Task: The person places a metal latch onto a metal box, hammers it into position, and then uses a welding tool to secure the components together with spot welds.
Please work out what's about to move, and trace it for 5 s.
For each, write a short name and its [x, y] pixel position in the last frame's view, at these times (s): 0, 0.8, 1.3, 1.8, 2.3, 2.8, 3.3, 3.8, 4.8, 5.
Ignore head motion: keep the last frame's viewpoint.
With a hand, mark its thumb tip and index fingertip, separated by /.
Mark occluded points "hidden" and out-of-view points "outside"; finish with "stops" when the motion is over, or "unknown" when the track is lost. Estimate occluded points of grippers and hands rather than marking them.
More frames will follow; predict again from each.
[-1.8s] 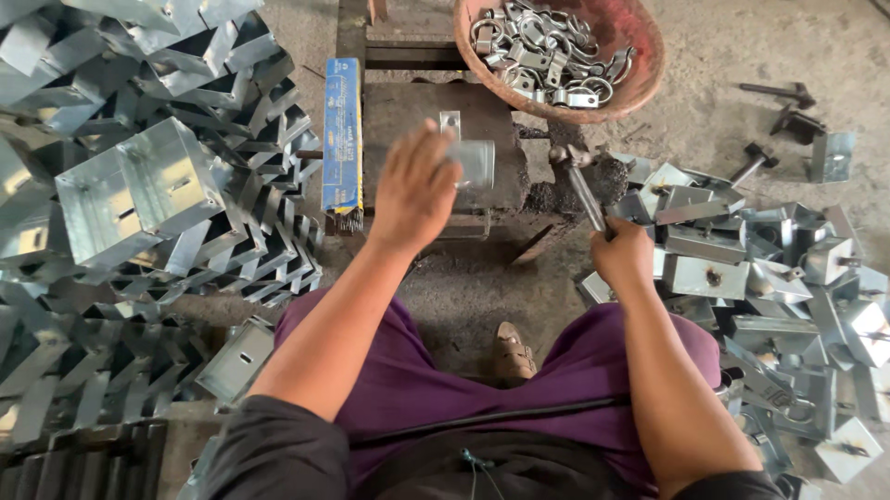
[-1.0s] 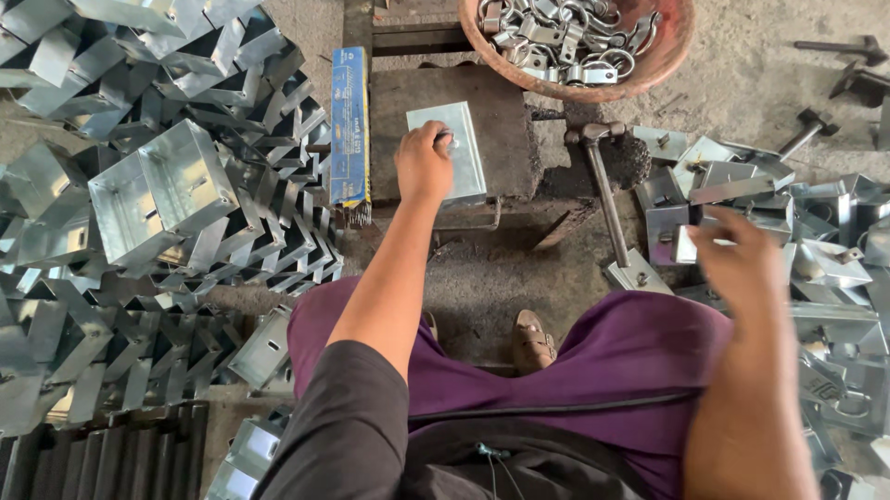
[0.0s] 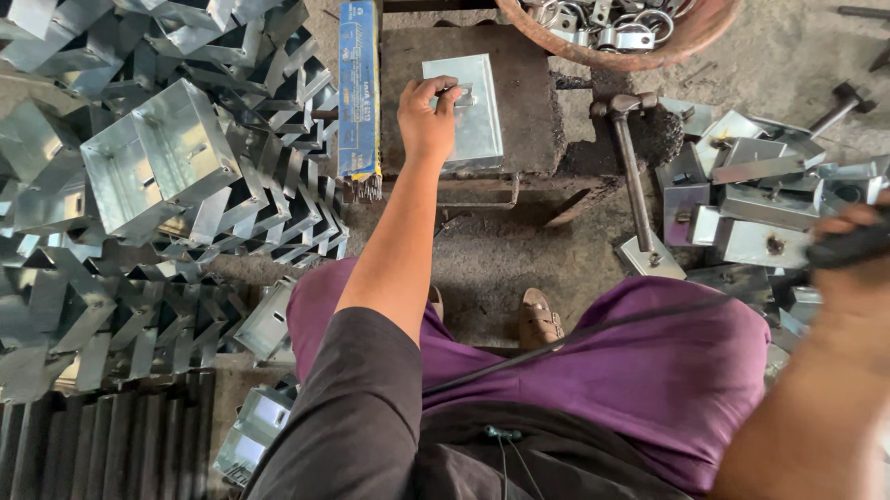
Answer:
welding electrode holder with rod: [851, 247] [591, 211] [585, 210] [586, 209] [588, 209] [588, 209] [592, 207] [585, 207] [630, 191] [735, 190]
metal ring latch: [462, 96] [457, 101] [455, 101] [456, 101] [455, 100] [455, 101] [455, 102] [453, 95] [449, 82] [448, 91]
left hand: [455, 90]/[452, 82] [450, 95]/[445, 90] [449, 94]/[445, 90] [449, 95]/[444, 90] [449, 94]/[443, 88] [443, 94]/[437, 88] [445, 92]/[441, 88] [446, 97]/[442, 91] [439, 81]/[434, 76] [438, 88]/[431, 84]
right hand: [883, 203]/[879, 200] [549, 221]/[589, 202] [542, 222]/[579, 200] [544, 220]/[580, 200] [545, 217]/[584, 204] [546, 224]/[583, 205] [547, 215]/[585, 199] [543, 220]/[581, 200] [605, 190]/[642, 174] [705, 167]/[734, 161]

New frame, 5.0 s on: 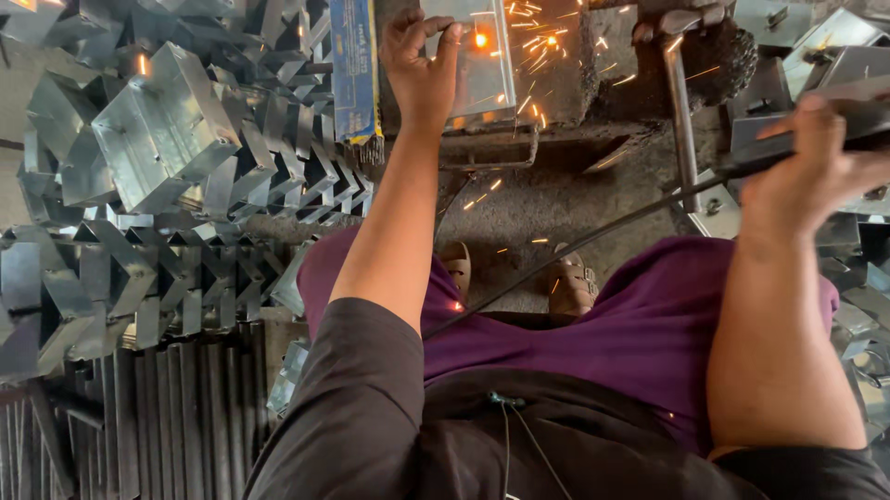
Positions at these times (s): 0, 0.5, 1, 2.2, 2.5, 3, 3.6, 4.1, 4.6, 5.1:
welding electrode holder with rod: [841, 139] [794, 125] [798, 150] [739, 158] [686, 160] [663, 165] [665, 169] [668, 169] [670, 169] [707, 154]
slotted galvanized metal box: [476, 56] [476, 56] [482, 61] [524, 86] [510, 90] [515, 72] stops
metal ring latch: [467, 33] [469, 41] [437, 40] [516, 75] [500, 81] hidden hidden hidden hidden [514, 66]
left hand: [455, 30]/[447, 26] [479, 88]/[412, 70] [462, 99]/[431, 79] [460, 131]/[442, 33] [442, 151]/[424, 54] [433, 142]/[422, 55] [439, 146]/[427, 52] [443, 146]/[431, 54] [441, 140]/[432, 48] [526, 181]/[487, 110]
right hand: [798, 109]/[845, 98] [733, 132]/[811, 99] [745, 151]/[807, 124] [700, 154]/[749, 126] [643, 166]/[680, 136] [630, 173]/[657, 147] [632, 171]/[659, 148] [638, 170]/[662, 146] [639, 172]/[663, 147] [690, 146]/[717, 122]

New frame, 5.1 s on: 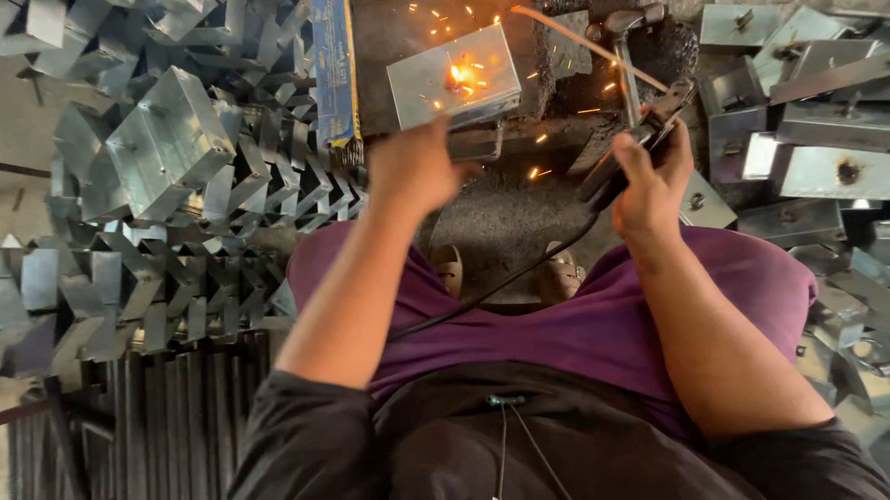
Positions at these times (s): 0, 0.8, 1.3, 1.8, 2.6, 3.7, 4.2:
welding electrode holder with rod: [637, 143] [429, 234] [422, 216] [421, 209] [423, 205] [682, 130] [843, 330]
slotted galvanized metal box: [453, 79] [453, 79] [453, 79] [453, 79] [453, 79] [453, 79] [491, 80]
metal ring latch: [453, 78] [453, 78] [453, 78] [453, 78] [453, 78] [453, 78] [481, 75]
right hand: [620, 136]/[643, 114] [455, 240]/[461, 197] [451, 225]/[450, 187] [449, 219]/[449, 179] [450, 217]/[452, 175] [748, 111]/[712, 108] [878, 314]/[840, 313]

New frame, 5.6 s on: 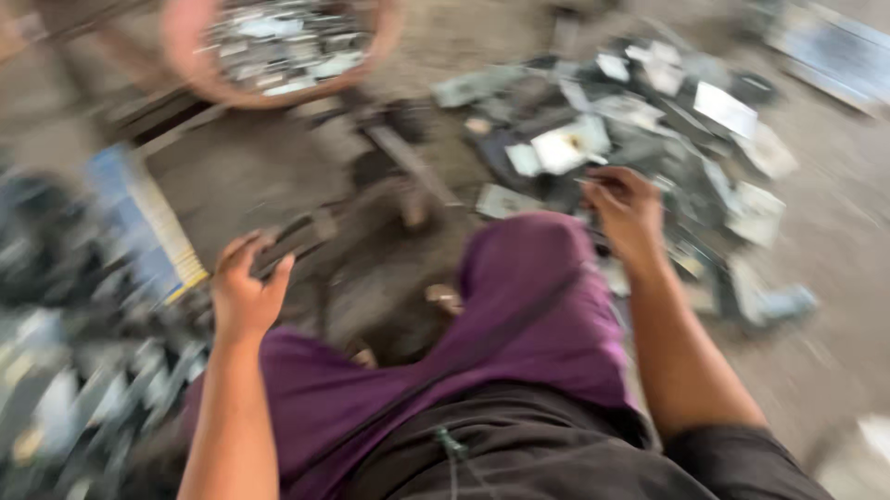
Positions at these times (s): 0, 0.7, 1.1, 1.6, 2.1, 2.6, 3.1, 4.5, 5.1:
metal-handled hammer: [407, 157] [407, 157] [407, 157] [407, 157] [407, 157] [407, 157] [407, 157] [407, 157] [370, 153]
slotted galvanized metal box: [8, 396] [8, 396] [110, 354] [274, 284] [283, 268] [302, 273] [248, 257] [242, 289] [242, 289]
metal ring latch: hidden hidden hidden hidden hidden hidden [348, 71] [238, 263] [247, 250]
left hand: [289, 262]/[270, 242] [40, 460]/[15, 456] outside [172, 301]/[189, 284] [258, 226]/[251, 220] [279, 177]/[271, 173] [360, 79]/[330, 63] [209, 242]/[218, 243] [225, 229]/[219, 230]
right hand: [588, 189]/[591, 182] [470, 222]/[455, 184] [414, 242]/[399, 198] [356, 273]/[344, 217] [335, 290]/[346, 246] [346, 278]/[351, 256] [345, 264]/[347, 242] [357, 216]/[355, 166] [399, 187]/[404, 161]

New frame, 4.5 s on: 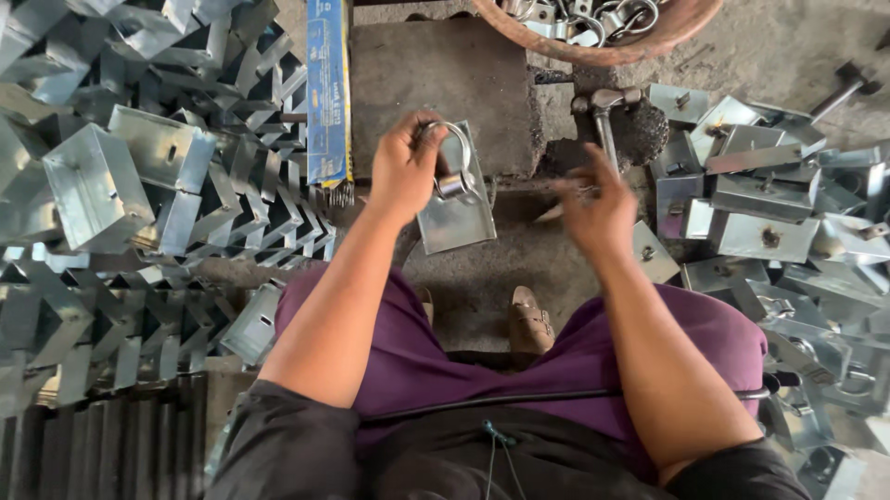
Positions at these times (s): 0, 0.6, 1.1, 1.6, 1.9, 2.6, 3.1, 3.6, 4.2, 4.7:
metal-handled hammer: [608, 139] [614, 141] [594, 149] [793, 135] [796, 387] [618, 296] [582, 166] [621, 154] [613, 164] [613, 164]
welding electrode holder with rod: [783, 379] [783, 379] [783, 379] hidden hidden hidden hidden hidden hidden [865, 351]
slotted galvanized metal box: [455, 201] [455, 201] [455, 201] [455, 201] [455, 201] [456, 177] [443, 183] [436, 144] [443, 121] [450, 119]
metal ring latch: [451, 164] [458, 156] [457, 155] [456, 160] [468, 145] [457, 153] [453, 151] [439, 136] [443, 101] [451, 102]
left hand: [446, 131]/[446, 136] [458, 127]/[450, 124] [457, 126]/[451, 121] [457, 128]/[445, 127] [468, 118]/[464, 115] [441, 129]/[433, 110] [439, 124]/[431, 118] [445, 165]/[435, 141] [445, 98]/[445, 95] [447, 96]/[441, 89]
right hand: [559, 190]/[594, 145] [609, 189]/[631, 168] [588, 204]/[607, 179] [738, 210]/[731, 187] [653, 296]/[654, 258] [555, 282]/[559, 269] [595, 217]/[615, 203] [621, 204]/[636, 181] [756, 322]/[786, 332] [874, 333]/[856, 319]

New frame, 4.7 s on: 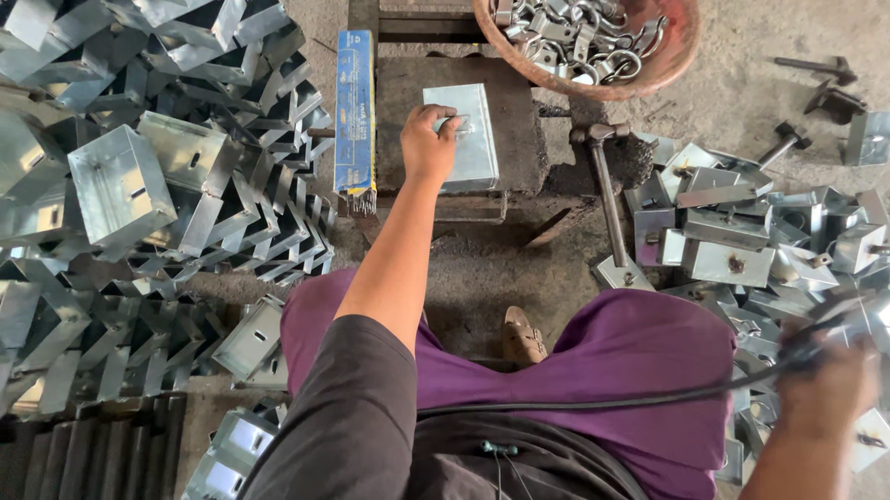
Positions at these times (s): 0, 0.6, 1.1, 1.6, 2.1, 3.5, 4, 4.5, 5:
welding electrode holder with rod: [820, 344] [609, 220] [567, 215] stops
left hand: [455, 119]/[450, 113] [444, 126]/[444, 119] stops
right hand: [827, 334]/[810, 323] [590, 200]/[623, 180] [542, 212]/[571, 198] [544, 215]/[566, 201] [543, 216]/[565, 203] [549, 213]/[567, 201] [546, 215]/[564, 201] [543, 216]/[560, 201] [549, 211]/[566, 199]

